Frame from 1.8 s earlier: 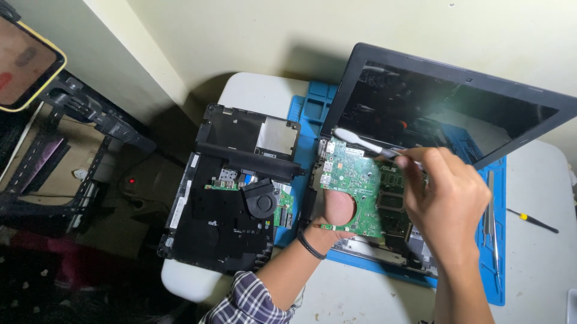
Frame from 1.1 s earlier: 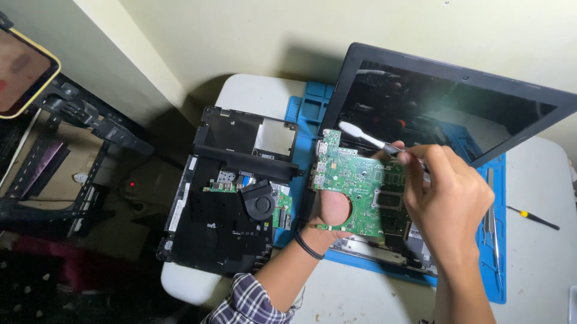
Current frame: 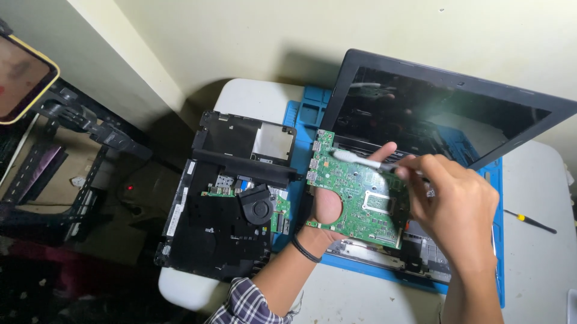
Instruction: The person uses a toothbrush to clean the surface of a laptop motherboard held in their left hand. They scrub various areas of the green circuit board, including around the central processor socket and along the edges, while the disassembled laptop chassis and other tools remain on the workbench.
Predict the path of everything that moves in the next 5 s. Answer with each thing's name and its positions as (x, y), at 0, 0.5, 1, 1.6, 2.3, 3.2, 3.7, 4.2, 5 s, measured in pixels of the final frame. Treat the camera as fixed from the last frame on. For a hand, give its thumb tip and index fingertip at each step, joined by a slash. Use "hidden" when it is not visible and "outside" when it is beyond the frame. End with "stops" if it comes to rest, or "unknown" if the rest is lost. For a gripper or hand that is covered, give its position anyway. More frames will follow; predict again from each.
white and gray toothbrush: (388, 167) (379, 171) (372, 176) (372, 174) (363, 183) (366, 179) (357, 181) (359, 190) (358, 187)
left hand: (338, 152)/(394, 146) (333, 151)/(395, 146) (342, 159)/(396, 152) (311, 153)/(385, 144) (311, 155)/(373, 153) (309, 150)/(366, 159) stops
right hand: (405, 167)/(409, 175) (399, 168)/(404, 175) (391, 173)/(399, 184) (386, 175)/(394, 181) (380, 179)/(394, 186) (381, 177)/(391, 183) (374, 179)/(384, 179) (373, 188)/(383, 191) (373, 183)/(381, 186)

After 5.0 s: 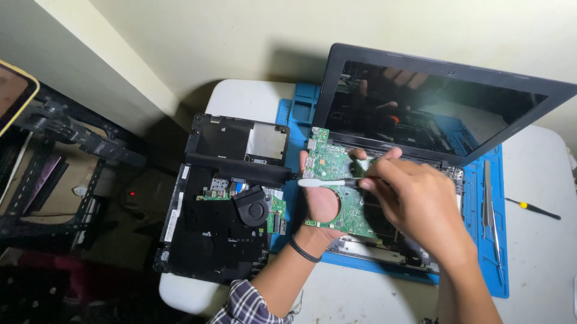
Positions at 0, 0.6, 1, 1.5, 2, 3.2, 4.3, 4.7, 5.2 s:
left hand: (306, 148)/(362, 158) (305, 147)/(360, 156) (300, 148)/(353, 155) (301, 150)/(358, 156) (297, 148)/(351, 152) (300, 150)/(358, 155) (299, 152)/(356, 152) (300, 151)/(356, 154) (301, 149)/(364, 152)

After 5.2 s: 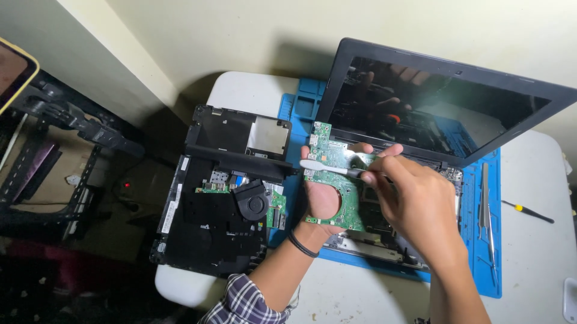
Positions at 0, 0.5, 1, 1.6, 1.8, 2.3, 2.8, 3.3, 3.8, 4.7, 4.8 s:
white and gray toothbrush: (354, 173) (368, 162) (359, 164) (360, 156) (368, 152) (370, 159) (370, 158) (373, 160) (388, 159) (391, 160) (383, 162)
left hand: (305, 146)/(368, 150) (323, 144)/(377, 148) (327, 147)/(379, 144) (311, 148)/(376, 135) (308, 149)/(378, 132) (306, 148)/(376, 129) (308, 149)/(379, 132) (306, 148)/(378, 132) (301, 146)/(372, 130) (303, 145)/(372, 125) (304, 146)/(374, 125)
right hand: (372, 173)/(387, 180) (382, 163)/(389, 171) (384, 165)/(382, 166) (396, 162)/(379, 156) (403, 163)/(388, 156) (401, 167)/(388, 162) (403, 168)/(388, 163) (406, 167)/(390, 163) (415, 168)/(401, 166) (420, 169)/(403, 164) (414, 171)/(398, 166)

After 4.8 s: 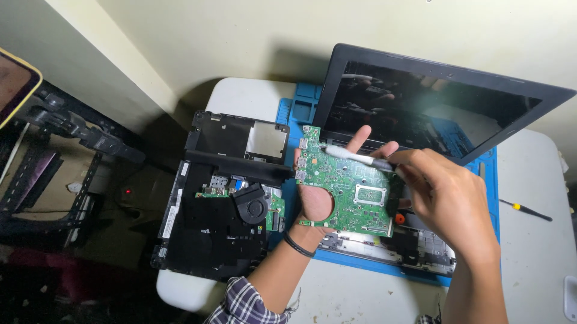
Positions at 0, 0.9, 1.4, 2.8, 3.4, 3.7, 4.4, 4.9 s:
white and gray toothbrush: (380, 163) (360, 171) (375, 165) (365, 183) (384, 160) (386, 165) (385, 160) (367, 153)
left hand: (302, 148)/(370, 127) (302, 150)/(374, 126) (302, 148)/(371, 125) (301, 150)/(370, 130) (300, 147)/(370, 131) (300, 148)/(369, 130) (302, 149)/(374, 133) (312, 152)/(380, 140)
right hand: (410, 171)/(395, 166) (398, 171)/(377, 167) (402, 171)/(387, 168) (399, 182)/(385, 177) (415, 172)/(397, 165) (416, 174)/(402, 171) (414, 171)/(399, 165) (398, 159)/(383, 158)

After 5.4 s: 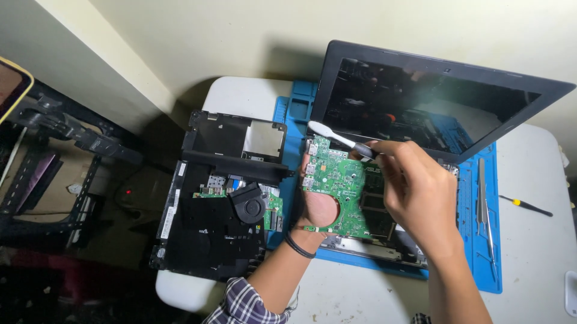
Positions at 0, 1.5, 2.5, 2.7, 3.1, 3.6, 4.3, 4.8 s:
white and gray toothbrush: (361, 148) (366, 156) (365, 161) (370, 153) (360, 162) (352, 163) (371, 153) (369, 159)
left hand: (311, 150)/(356, 136) (301, 150)/(359, 148) (305, 151)/(363, 149) (302, 151)/(362, 150) (305, 151)/(362, 147) (306, 154)/(362, 148) (298, 150)/(358, 146) (296, 147)/(360, 144)
right hand: (390, 158)/(377, 153) (399, 162)/(385, 159) (397, 163)/(382, 162) (403, 161)/(387, 159) (391, 164)/(377, 164) (382, 159)/(368, 159) (407, 152)/(392, 154) (404, 158)/(384, 158)

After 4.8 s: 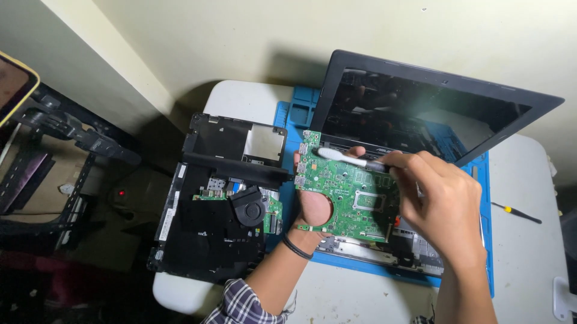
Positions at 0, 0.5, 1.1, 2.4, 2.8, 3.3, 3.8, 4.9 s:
white and gray toothbrush: (372, 166) (378, 157) (374, 173) (373, 172) (355, 175) (360, 170) (356, 183) (361, 189)
left hand: (300, 151)/(363, 150) (301, 153)/(366, 151) (297, 152)/(362, 151) (298, 152)/(361, 150) (301, 151)/(361, 153) (304, 150)/(365, 151) (308, 150)/(364, 154) (311, 151)/(360, 152)
right hand: (406, 165)/(386, 164) (410, 165)/(392, 162) (408, 170)/(390, 171) (402, 173)/(387, 171) (384, 173)/(371, 174) (384, 172)/(373, 172) (382, 181)/(372, 181) (386, 185)/(378, 185)

